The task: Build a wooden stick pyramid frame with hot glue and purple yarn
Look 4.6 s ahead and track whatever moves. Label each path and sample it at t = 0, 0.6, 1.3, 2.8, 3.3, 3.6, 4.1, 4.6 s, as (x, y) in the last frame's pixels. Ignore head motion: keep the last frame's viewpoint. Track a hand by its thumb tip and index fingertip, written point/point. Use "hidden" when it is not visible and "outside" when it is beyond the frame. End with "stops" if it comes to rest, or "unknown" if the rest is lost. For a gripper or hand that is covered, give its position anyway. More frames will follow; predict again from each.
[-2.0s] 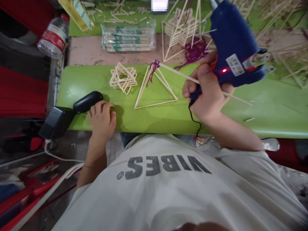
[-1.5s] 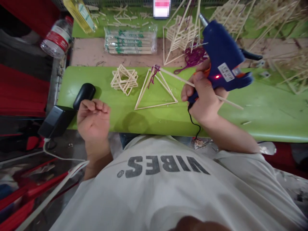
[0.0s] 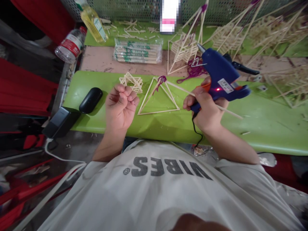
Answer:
blue hot glue gun: (220, 73) (221, 73) (219, 75) (221, 51) (222, 47) (225, 47) (244, 36) (303, 5)
wooden stick pyramid frame with purple yarn: (159, 98) (158, 98) (160, 98) (160, 98) (162, 97) (164, 96) (166, 95) (180, 86)
long wooden stick: (204, 99) (205, 100) (203, 100) (208, 76) (211, 73) (213, 72) (226, 66) (262, 51)
left hand: (126, 92)/(122, 93) (109, 86)/(118, 106) (110, 90)/(111, 94) (147, 101)/(152, 101) (151, 101)/(154, 101) (150, 97)/(151, 100) (136, 68)/(124, 63) unknown
right hand: (201, 85)/(198, 99) (202, 87)/(200, 97) (198, 86)/(196, 86) (221, 38)/(199, 70) (210, 48)/(201, 64) (213, 48)/(201, 65) (228, 42)/(217, 57) (278, 16)/(255, 37)

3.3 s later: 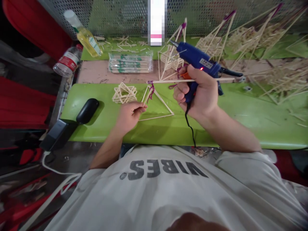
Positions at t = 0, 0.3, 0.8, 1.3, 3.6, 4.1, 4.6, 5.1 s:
blue hot glue gun: (197, 60) (199, 60) (211, 52) (248, 29) (263, 27) (275, 25) (279, 25) (279, 24)
wooden stick pyramid frame with purple yarn: (154, 104) (155, 103) (155, 102) (166, 94) (175, 88) (172, 77) (177, 91) (177, 92)
long wooden stick: (192, 81) (193, 80) (202, 76) (227, 63) (243, 60) (249, 57) stops
left hand: (145, 108)/(147, 107) (143, 104)/(144, 106) (125, 82)/(115, 77) outside/(117, 18) (177, 99)/(156, 95) (140, 69)/(135, 66) (163, 87)/(154, 78) (169, 86)/(164, 84)
right hand: (187, 61)/(183, 74) (188, 62)/(183, 74) (199, 58)/(195, 68) (231, 38)/(221, 52) (243, 32)/(235, 48) (251, 26)/(246, 53) (257, 27)/(251, 55) (253, 30)/(252, 54)

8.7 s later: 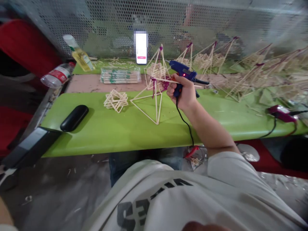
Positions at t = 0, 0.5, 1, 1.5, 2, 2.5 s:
blue hot glue gun: (182, 71) (183, 73) (188, 73) (193, 76) (182, 81) (178, 82)
wooden stick pyramid frame with purple yarn: (152, 103) (150, 104) (152, 103) (155, 110) (148, 92) (149, 94)
long wooden stick: (175, 82) (175, 84) (180, 85) (187, 97) (122, 69) (122, 100)
right hand: (175, 75)/(176, 81) (173, 76)/(175, 80) (178, 76)/(178, 80) (170, 90)/(178, 85) (167, 87)/(170, 88) (170, 87)/(166, 91)

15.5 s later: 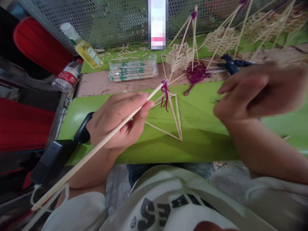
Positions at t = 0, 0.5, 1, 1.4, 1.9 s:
wooden stick pyramid frame with purple yarn: (167, 116) (170, 116) (164, 126) (167, 126) (170, 128)
long wooden stick: (108, 138) (102, 135) (112, 109) (119, 91) (125, 94)

